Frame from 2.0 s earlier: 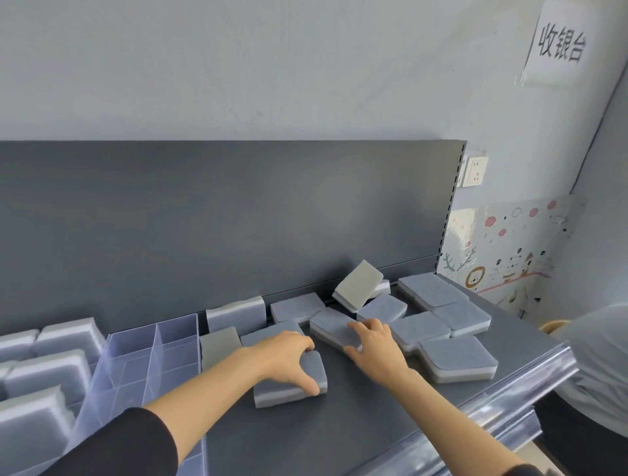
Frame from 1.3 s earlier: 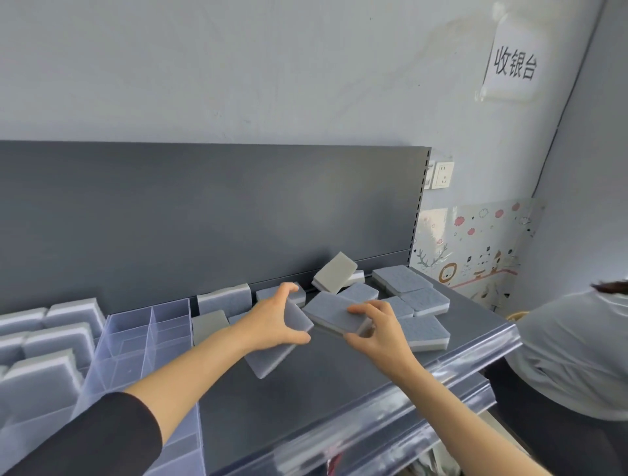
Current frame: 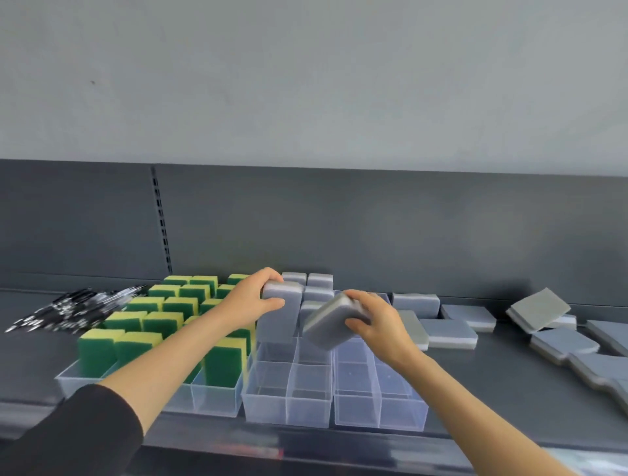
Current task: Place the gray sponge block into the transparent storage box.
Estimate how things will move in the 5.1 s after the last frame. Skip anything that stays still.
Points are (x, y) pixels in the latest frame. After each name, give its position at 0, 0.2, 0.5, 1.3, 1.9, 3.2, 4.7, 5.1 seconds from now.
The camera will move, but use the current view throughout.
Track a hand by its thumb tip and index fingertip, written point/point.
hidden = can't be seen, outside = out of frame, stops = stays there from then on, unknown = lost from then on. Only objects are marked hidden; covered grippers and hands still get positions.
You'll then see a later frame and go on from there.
gray sponge block: (280, 311) (273, 322) (272, 334) (271, 342) (272, 329) stops
gray sponge block: (332, 323) (318, 330) (311, 338) stops
gray sponge block: (416, 305) (416, 305) (416, 305) (416, 305) (416, 305) (430, 304) (451, 292) (393, 296)
gray sponge block: (447, 333) (447, 333) (447, 333) (447, 333) (447, 333) (448, 326) (507, 344) (454, 345)
left hand: (283, 297)/(284, 284) (275, 310)/(276, 294) (274, 325)/(279, 310) (286, 329)/(292, 301) (368, 335)/(369, 308) (430, 309)/(429, 292) (447, 287)/(446, 261) (387, 284)/(384, 260)
right hand: (349, 317)/(341, 291) (333, 321)/(328, 298) (321, 326)/(313, 309) (321, 343)/(326, 304) (423, 357)/(428, 324) (458, 325)/(480, 343) (521, 348)/(534, 343) (469, 340)/(473, 330)

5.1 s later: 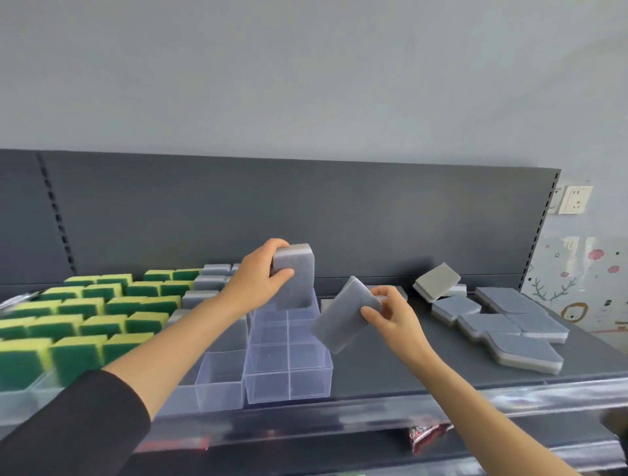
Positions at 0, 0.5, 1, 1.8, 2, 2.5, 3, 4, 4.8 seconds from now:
gray sponge block: (294, 276) (175, 313) (162, 350) (167, 361) (160, 351) (160, 351) (160, 351) hidden hidden
gray sponge block: (345, 315) (244, 336) (222, 333) (211, 359) (209, 364) (209, 364) hidden hidden hidden
gray sponge block: (326, 305) (326, 305) (326, 305) (326, 305) (326, 305) (326, 305) (326, 305) (336, 311) (341, 294)
gray sponge block: (381, 295) (381, 295) (381, 295) (381, 295) (381, 295) (381, 295) (381, 295) (373, 295) (386, 324)
left hand: (291, 265)/(289, 244) (180, 297)/(182, 273) (170, 336)/(176, 310) (175, 351)/(185, 321) (189, 339)/(197, 306) (296, 319)/(299, 294) (345, 319)/(342, 294) (338, 325)/(339, 299) (342, 294)/(343, 287)
right hand: (362, 309)/(364, 300) (269, 322)/(270, 311) (250, 317)/(245, 304) (228, 350)/(225, 329) (251, 345)/(254, 314) (353, 338)/(359, 314) (403, 339)/(406, 318) (370, 295)/(372, 283) (382, 319)/(397, 309)

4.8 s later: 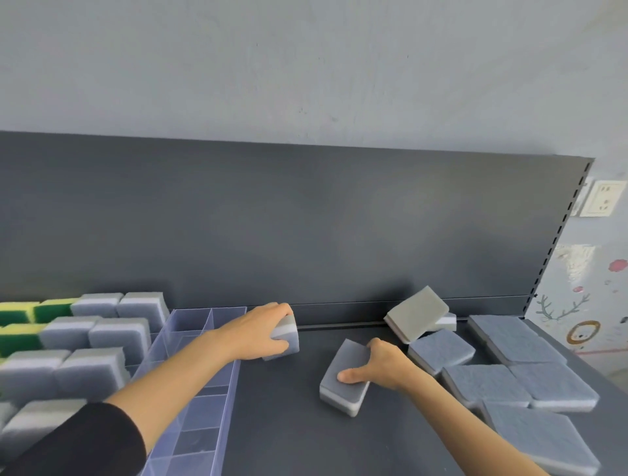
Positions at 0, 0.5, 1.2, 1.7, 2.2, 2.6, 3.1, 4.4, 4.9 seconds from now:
gray sponge block: (283, 336) (267, 305) (178, 296) (185, 306) (188, 312) (182, 304) stops
gray sponge block: (346, 376) (331, 333) (231, 294) (226, 307) stops
gray sponge block: (542, 438) (542, 438) (542, 438) (542, 438) (542, 438) (542, 438) (542, 438) (521, 432) (526, 409)
left hand: (281, 340)/(285, 326) (264, 301)/(264, 283) (173, 284)/(188, 268) (185, 296)/(199, 283) (188, 307)/(204, 287) (247, 298)/(255, 276) (377, 334)/(379, 308) (380, 322)/(407, 303) (407, 305)/(409, 279)
right hand: (337, 375)/(364, 352) (343, 327)/(346, 305) (250, 289)/(242, 271) (238, 303)/(228, 286) (240, 306)/(233, 277) (301, 316)/(302, 295) (452, 362)/(451, 338) (523, 418)/(547, 419) (533, 392)/(536, 369)

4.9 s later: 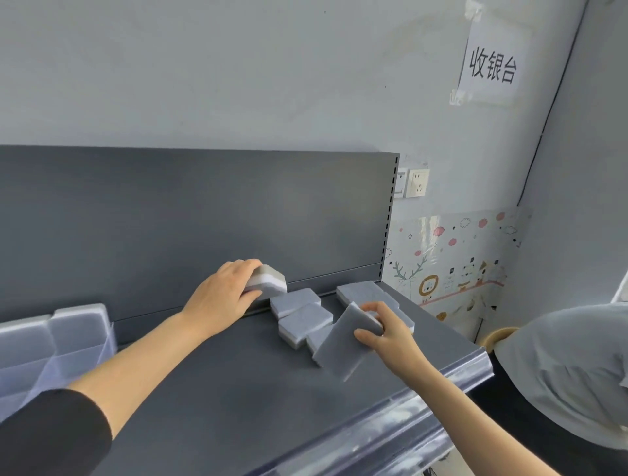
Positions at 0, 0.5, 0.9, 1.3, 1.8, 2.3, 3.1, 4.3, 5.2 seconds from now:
gray sponge block: (265, 282) (153, 312) outside outside outside outside outside stops
gray sponge block: (347, 342) (258, 346) (144, 355) (72, 338) (54, 355) (54, 361) (54, 352) stops
gray sponge block: (304, 324) (304, 324) (304, 324) (304, 324) (304, 324) (304, 324) (304, 324) (304, 329) (278, 362)
gray sponge block: (319, 341) (319, 341) (319, 341) (319, 341) (319, 341) (319, 341) (319, 341) (334, 347) (328, 373)
left hand: (259, 284)/(261, 262) (147, 309)/(149, 268) outside outside outside/(3, 333) outside/(9, 339) (201, 336)/(203, 309) (307, 311)/(318, 299) (287, 346)/(294, 331)
right hand: (356, 329)/(355, 311) (273, 333)/(261, 311) (167, 337)/(165, 315) (100, 329)/(94, 304) (77, 339)/(59, 325) (75, 354)/(62, 325) (293, 345)/(299, 327) (348, 325)/(361, 327) (332, 360)/(342, 337)

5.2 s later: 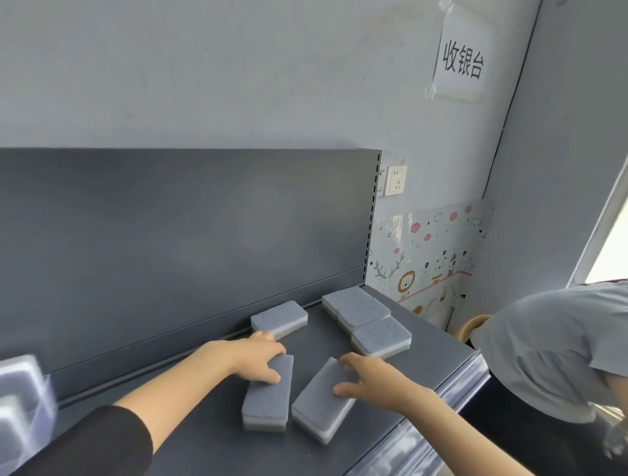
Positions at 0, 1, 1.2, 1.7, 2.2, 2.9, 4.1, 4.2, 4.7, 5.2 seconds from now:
gray sponge block: (269, 393) (211, 392) (142, 427) outside outside outside outside stops
gray sponge block: (327, 398) (312, 400) (282, 416) (78, 472) outside outside outside stops
gray sponge block: (382, 336) (382, 336) (382, 336) (382, 336) (382, 336) (382, 336) (382, 336) (382, 336) (382, 336) (373, 346)
left hand: (279, 375)/(284, 354) (209, 367)/(214, 337) (140, 399)/(154, 351) outside outside outside (233, 392)/(240, 360) (258, 379)/(262, 351) (291, 321)/(291, 309) (290, 312)/(292, 308)
right hand: (333, 387)/(339, 355) (327, 375)/(326, 362) (301, 384)/(298, 375) (128, 423)/(115, 414) (26, 438)/outside outside (336, 385)/(335, 360) (358, 380)/(356, 358) (405, 342)/(409, 329) (379, 333)/(392, 336)

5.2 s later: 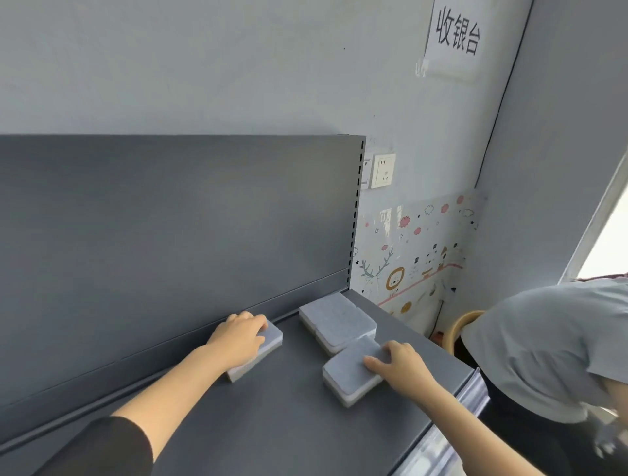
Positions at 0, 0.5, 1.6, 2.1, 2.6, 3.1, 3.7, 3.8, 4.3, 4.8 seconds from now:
gray sponge block: (255, 349) (263, 381) outside hidden hidden hidden hidden hidden hidden hidden
gray sponge block: (356, 370) (357, 391) outside outside outside outside outside stops
left hand: (260, 331)/(264, 324) (291, 373)/(282, 347) (84, 441)/(88, 418) unknown
right hand: (363, 354)/(379, 355) (365, 377)/(377, 363) (267, 466)/(256, 433) outside outside outside outside outside outside/(197, 456) (376, 429)/(378, 388)

